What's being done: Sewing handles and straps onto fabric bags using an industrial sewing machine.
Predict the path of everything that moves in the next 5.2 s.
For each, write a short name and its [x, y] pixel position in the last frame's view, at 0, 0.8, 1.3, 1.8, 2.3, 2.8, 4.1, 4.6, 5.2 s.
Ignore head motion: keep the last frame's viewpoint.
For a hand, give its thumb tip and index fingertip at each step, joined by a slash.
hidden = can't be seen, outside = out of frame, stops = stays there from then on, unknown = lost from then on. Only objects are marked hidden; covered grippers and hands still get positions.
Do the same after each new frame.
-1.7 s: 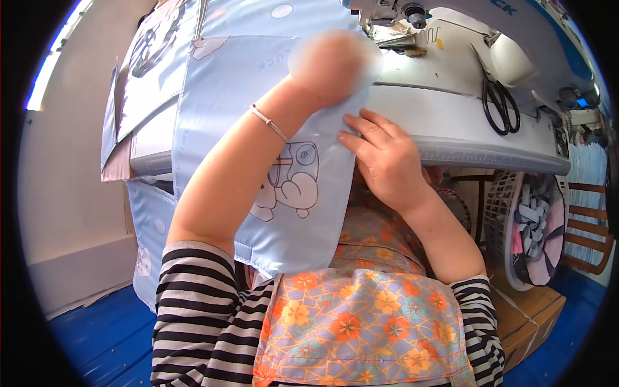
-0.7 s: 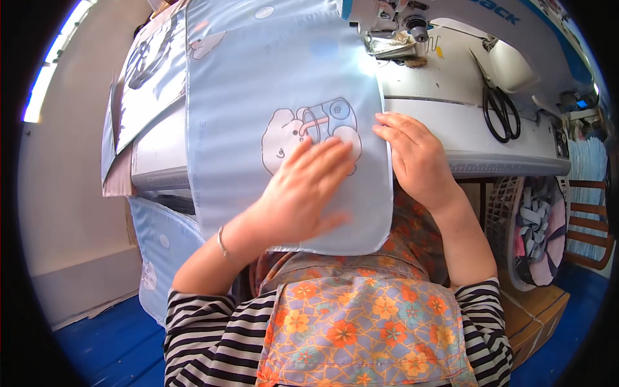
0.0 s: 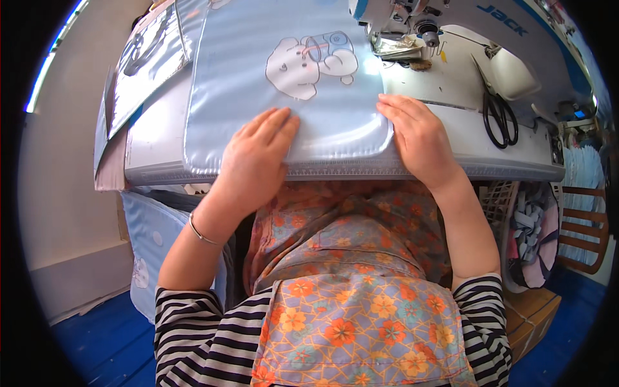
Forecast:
light blue puppy-print fabric panel: [285, 63] [271, 51] [258, 112] [274, 112] [271, 107] [430, 142] [269, 120] [282, 101] [278, 75]
gray webbing strap: hidden hidden hidden hidden hidden [582, 213] [222, 66] [223, 55] [238, 43]
left hand: [274, 158]/[294, 118] [263, 105]/[285, 75] [354, 164]/[343, 160] [333, 91]/[337, 63] [330, 86]/[334, 64] [491, 170]/[525, 144] [363, 80]/[370, 66] [301, 46]/[305, 26] [237, 41]/[239, 30]
right hand: [396, 118]/[382, 106] [381, 87]/[369, 69] [379, 102]/[365, 84] [506, 156]/[511, 148] [531, 186]/[529, 187] [553, 210]/[549, 190] [388, 73]/[380, 66] [388, 100]/[376, 85] [394, 97]/[379, 83]

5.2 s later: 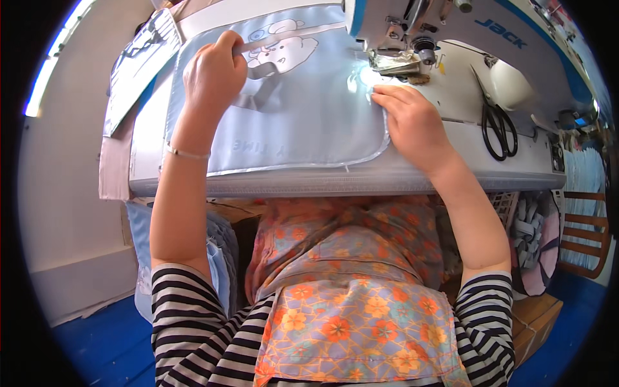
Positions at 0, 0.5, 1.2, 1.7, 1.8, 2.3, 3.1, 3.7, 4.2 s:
light blue puppy-print fabric panel: [276, 92] [269, 98] [269, 98] [272, 100] [274, 99] [272, 74] [257, 101] [269, 128] [267, 124]
gray webbing strap: [237, 58] [300, 145] [221, 105] [221, 101] [222, 100] [225, 69] [213, 109] stops
left hand: [235, 57]/[237, 46] [286, 99]/[305, 62] [208, 88]/[209, 71] [366, 128]/[373, 107] [366, 129]/[373, 107] [353, 95]/[361, 73] [233, 197]/[250, 168] [321, 217]/[343, 202] [351, 188]/[355, 172]
right hand: [391, 111]/[376, 97] [330, 183]/[321, 152] [391, 95]/[393, 99] [389, 98]/[389, 94] [394, 111]/[380, 99] [390, 100]/[373, 83] [388, 102]/[370, 83] [384, 145]/[366, 118] [385, 151]/[370, 140]

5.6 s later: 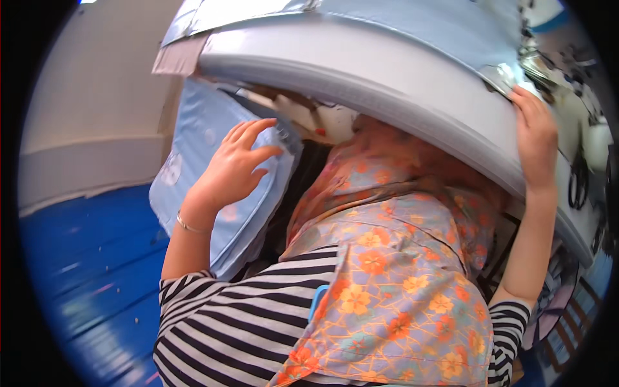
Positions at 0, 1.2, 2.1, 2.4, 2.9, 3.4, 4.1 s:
light blue puppy-print fabric panel: [426, 24] outside stops
light blue puppy-print fabric panel: [218, 174] [402, 112] [427, 83] [429, 62] [433, 21] [431, 3] [415, 63]
left hand: [256, 165]/[270, 155] [499, 81]/[499, 75] [430, 178]/[456, 137] [367, 160]/[408, 121] [361, 63]/[396, 43] [380, 39]/[406, 25] [495, 97]/[503, 78]
right hand: [517, 105]/[512, 94] [479, 158]/[474, 138] [498, 171]/[494, 149] [503, 168]/[498, 147] [506, 128]/[504, 110] [508, 97]/[507, 76] [510, 115]/[508, 97]

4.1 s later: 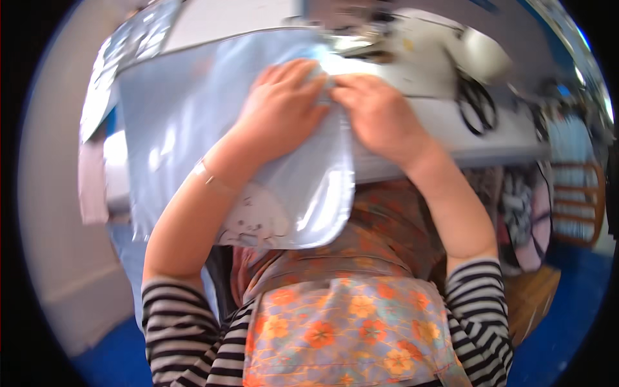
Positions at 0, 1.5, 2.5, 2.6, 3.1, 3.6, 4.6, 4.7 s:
light blue puppy-print fabric panel: [232, 131] [247, 167] [220, 142] [221, 138] [229, 114] [219, 83] [217, 92] [217, 92]
gray webbing strap: hidden [493, 255] [164, 136] [164, 132] [184, 118] [179, 114] [197, 119] [241, 105]
left hand: [321, 103]/[321, 77] [419, 259]/[425, 241] [312, 85]/[321, 64] [310, 81]/[319, 60] [194, 81]/[186, 52] [165, 85]/[173, 60] [176, 87]/[185, 56] [205, 78]/[213, 37]
right hand: [350, 104]/[336, 91] [549, 227]/[555, 228] [343, 71]/[331, 61] [344, 71]/[330, 61] [347, 95]/[331, 82] [346, 91]/[327, 78] [305, 105]/[299, 81] [253, 140]/[246, 108]

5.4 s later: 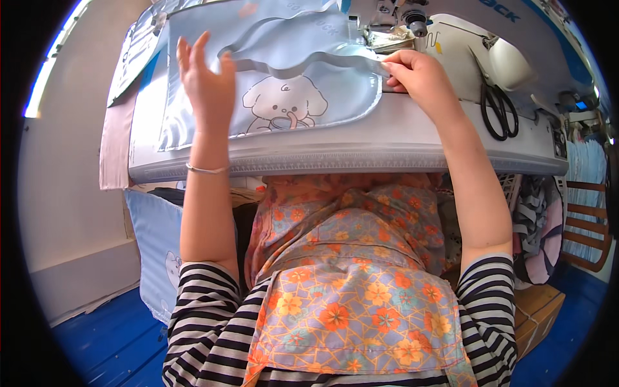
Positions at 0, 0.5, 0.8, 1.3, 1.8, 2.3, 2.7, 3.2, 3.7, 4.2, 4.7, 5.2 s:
light blue puppy-print fabric panel: [271, 68] [263, 69] [264, 59] [265, 51] [255, 88] [270, 102] [257, 95] [266, 85] [250, 96] [247, 75] [266, 49] [267, 30]
light blue puppy-print fabric panel: [162, 250] [162, 250] [162, 250] [162, 250] [162, 250] [162, 250] [162, 250] [162, 250] [162, 250] [162, 250] [178, 259] [187, 261]
gray webbing strap: [232, 63] [220, 56] [220, 45] [219, 36] [219, 36] [219, 36] [219, 36] [219, 36] hidden hidden hidden hidden
left hand: [224, 53]/[208, 34] [355, 88]/[367, 74] [350, 81]/[358, 59] [193, 106]/[213, 80] [234, 187]/[249, 161] [316, 210]/[335, 188] [347, 167]/[354, 157] [354, 171]/[367, 147] [334, 184]/[346, 156] [197, 224]/[197, 216] [198, 230]/[197, 219] [168, 191]/[172, 181]
right hand: [382, 62]/[383, 67] [385, 80]/[376, 70] [389, 78]/[371, 63] [384, 77]/[364, 62] [384, 78]/[365, 62] [386, 82]/[369, 66] [384, 146]/[367, 133] [393, 111]/[377, 99] [409, 119]/[385, 104] [399, 80]/[382, 69] [383, 80]/[372, 68] [383, 94]/[371, 78]

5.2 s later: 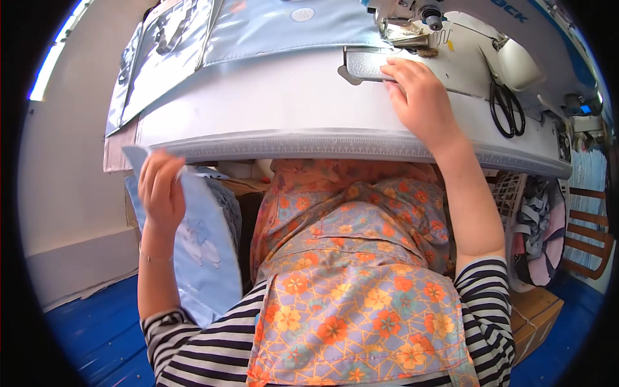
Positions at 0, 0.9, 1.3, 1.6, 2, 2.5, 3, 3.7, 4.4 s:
light blue puppy-print fabric panel: [192, 232] [279, 144] [290, 140] [300, 118] [298, 80] [295, 41] [287, 27] [302, 84] [323, 86]
left hand: [175, 168]/[181, 159] [371, 60]/[378, 50] [376, 61]/[375, 43] [363, 107]/[364, 79] [284, 189]/[298, 139] [249, 107]/[271, 81] [253, 85]/[274, 64] [374, 110]/[384, 77] [330, 88]/[345, 63]
right hand: [394, 85]/[384, 69] [383, 130]/[357, 117] [395, 119]/[375, 105] [400, 137]/[386, 121] [401, 137]/[387, 119] [394, 102]/[385, 90] [381, 76]/[374, 58] [396, 83]/[382, 66] [534, 190]/[542, 179]

